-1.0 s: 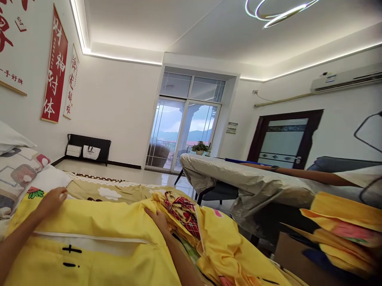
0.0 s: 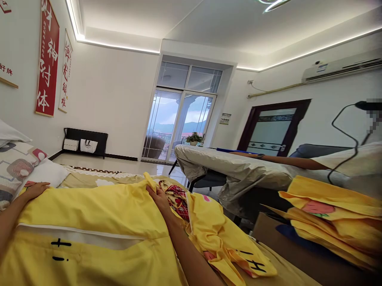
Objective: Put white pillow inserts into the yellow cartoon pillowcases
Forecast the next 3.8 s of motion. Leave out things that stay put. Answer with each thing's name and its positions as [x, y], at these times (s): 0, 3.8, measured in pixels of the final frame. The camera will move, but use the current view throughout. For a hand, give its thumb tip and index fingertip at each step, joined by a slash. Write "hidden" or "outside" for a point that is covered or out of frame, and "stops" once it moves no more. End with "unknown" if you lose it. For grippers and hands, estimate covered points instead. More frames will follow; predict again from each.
yellow cartoon pillowcase: [90, 234] [72, 243]
white pillow insert: [90, 238] [76, 231]
left hand: [48, 190]/[49, 189] [134, 263]/[137, 276]
right hand: [146, 187]/[144, 186] outside/[136, 284]

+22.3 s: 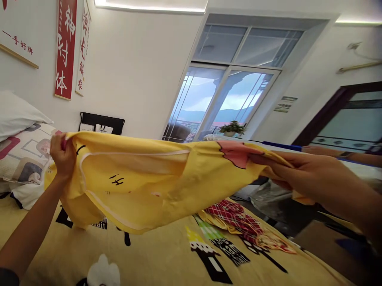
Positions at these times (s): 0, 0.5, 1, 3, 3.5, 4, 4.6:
yellow cartoon pillowcase: [152, 179] [127, 243] [126, 247] [165, 198] [204, 188] [166, 225] [127, 217]
left hand: [72, 139]/[73, 140] [75, 199]/[74, 195] [70, 203]/[66, 205] [45, 109]/[37, 107] [23, 92]/[12, 101] [61, 143]/[56, 145] [77, 171]/[77, 172]

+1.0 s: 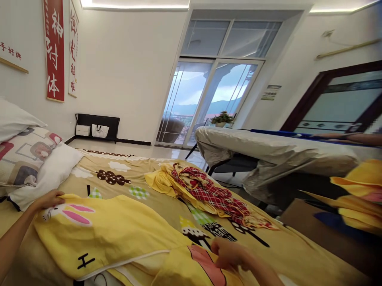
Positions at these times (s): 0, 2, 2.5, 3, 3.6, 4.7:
yellow cartoon pillowcase: [122, 238] [150, 187] [181, 174] [156, 213] [123, 211] [125, 209]
left hand: [66, 202]/[63, 205] [33, 114]/[26, 112] [10, 100]/[1, 108] [53, 145]/[48, 148] [73, 172]/[73, 173] [79, 171]/[78, 173]

